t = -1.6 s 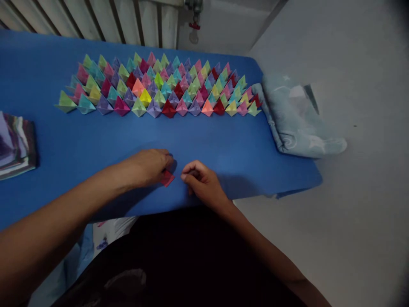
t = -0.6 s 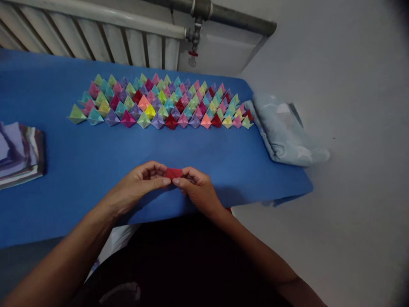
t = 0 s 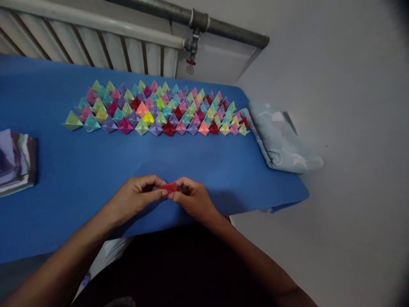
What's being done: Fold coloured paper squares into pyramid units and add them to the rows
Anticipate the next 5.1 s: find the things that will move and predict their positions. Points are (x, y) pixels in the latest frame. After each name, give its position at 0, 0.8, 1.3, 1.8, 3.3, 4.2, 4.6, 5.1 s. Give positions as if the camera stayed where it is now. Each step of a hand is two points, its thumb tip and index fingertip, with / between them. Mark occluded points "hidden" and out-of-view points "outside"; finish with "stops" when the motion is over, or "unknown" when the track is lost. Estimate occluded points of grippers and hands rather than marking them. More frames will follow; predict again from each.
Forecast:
left hand: (168, 189)/(168, 194) (165, 193)/(169, 191) (164, 191)/(167, 192) (165, 186)/(163, 190) (166, 188)/(170, 189) (154, 198)/(165, 190) (152, 198)/(164, 190) (151, 200)/(163, 191)
right hand: (167, 194)/(171, 193) (174, 194)/(167, 190) (173, 193)/(169, 193) (172, 184)/(173, 191) (173, 182)/(177, 188) (168, 185)/(167, 188) (167, 184)/(168, 187) (172, 185)/(174, 187)

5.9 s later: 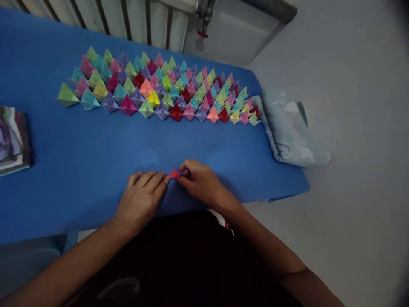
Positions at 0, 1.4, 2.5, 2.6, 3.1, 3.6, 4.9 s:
red origami paper unit: (174, 175) (173, 131) (173, 130) (174, 129) (174, 123) (170, 125) (173, 134)
left hand: (159, 188)/(170, 179) (169, 128)/(171, 129) (169, 126)/(169, 129) (168, 124)/(168, 126) (173, 125)/(166, 120) (170, 122)/(167, 120) (175, 135)/(175, 127)
right hand: (180, 176)/(180, 176) (180, 129)/(176, 127) (177, 129)/(174, 133) (178, 128)/(175, 131) (182, 123)/(180, 127) (179, 129)/(174, 131) (177, 130)/(173, 133)

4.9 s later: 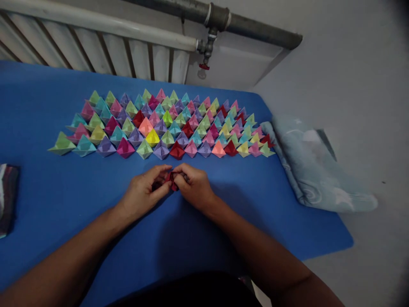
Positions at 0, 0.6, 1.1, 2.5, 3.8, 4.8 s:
red origami paper unit: (171, 180) (169, 182) (171, 183) (169, 182) (164, 174) (168, 179)
left hand: (172, 183)/(173, 170) (168, 177)/(170, 177) (172, 179)/(172, 175) (173, 177)/(171, 178) (168, 172)/(165, 168) (167, 177)/(169, 175)
right hand: (176, 174)/(171, 177) (174, 177)/(170, 179) (174, 175)/(173, 178) (173, 175)/(172, 177) (174, 175)/(170, 175) (170, 180)/(171, 169)

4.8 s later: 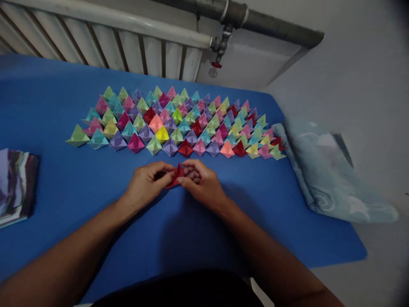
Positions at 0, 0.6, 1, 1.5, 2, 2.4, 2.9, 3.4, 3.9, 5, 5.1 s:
red origami paper unit: (176, 176) (176, 181) (177, 181) (176, 184) (178, 181) (179, 181) (178, 182) (178, 182) (177, 181) (173, 180) (172, 179)
left hand: (177, 173)/(177, 172) (174, 174)/(178, 173) (176, 173)/(176, 175) (173, 174)/(177, 177) (170, 178)/(173, 175) (176, 179)/(172, 181) (176, 180)/(171, 178) (177, 202)/(162, 202) (166, 185)/(161, 185) (162, 176)/(163, 178) (162, 176)/(164, 179)
right hand: (179, 177)/(180, 166) (182, 176)/(174, 173) (181, 174)/(178, 177) (180, 173)/(177, 178) (186, 176)/(183, 177) (183, 179)/(184, 176) (181, 179)/(184, 173) (191, 172)/(178, 164) (193, 176)/(175, 164) (174, 180)/(171, 180) (175, 180)/(172, 179)

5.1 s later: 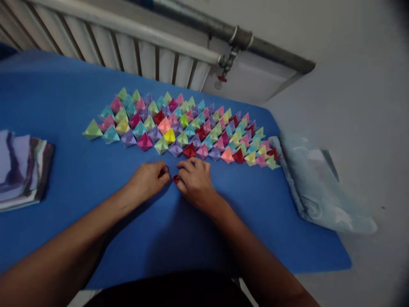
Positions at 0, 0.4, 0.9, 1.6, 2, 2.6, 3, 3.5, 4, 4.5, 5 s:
red origami paper unit: (176, 179) (179, 179) (180, 183) (176, 181) (166, 113) (157, 93) (158, 98) stops
left hand: (168, 175)/(168, 179) (167, 174)/(168, 179) (168, 176)/(167, 179) (160, 176)/(157, 179) (161, 179)/(160, 185) (165, 177)/(168, 185) (164, 178)/(168, 184) (164, 177)/(167, 184) (164, 175)/(165, 183) (162, 175)/(162, 181) (160, 174)/(161, 179)
right hand: (179, 180)/(176, 180) (180, 180)/(177, 181) (201, 179)/(196, 180) (188, 184)/(185, 189) (174, 114)/(174, 118) (161, 90)/(160, 93) (162, 94)/(161, 97) (161, 95)/(160, 99) (160, 91)/(160, 93) (185, 137)/(182, 143) (207, 214)/(201, 210)

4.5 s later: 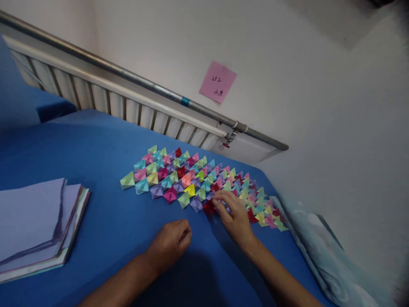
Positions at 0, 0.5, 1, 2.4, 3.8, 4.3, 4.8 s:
lavender paper sheet: (29, 217) (29, 217) outside outside (170, 279) (189, 281) (198, 286)
left hand: (188, 232)/(187, 240) (187, 232)/(187, 238) (84, 244)/(88, 221) unknown
right hand: (216, 198)/(212, 202) (236, 290)/(226, 283) (230, 291)/(220, 287) (229, 291)/(221, 282) outside/(218, 296) outside outside/(220, 299)

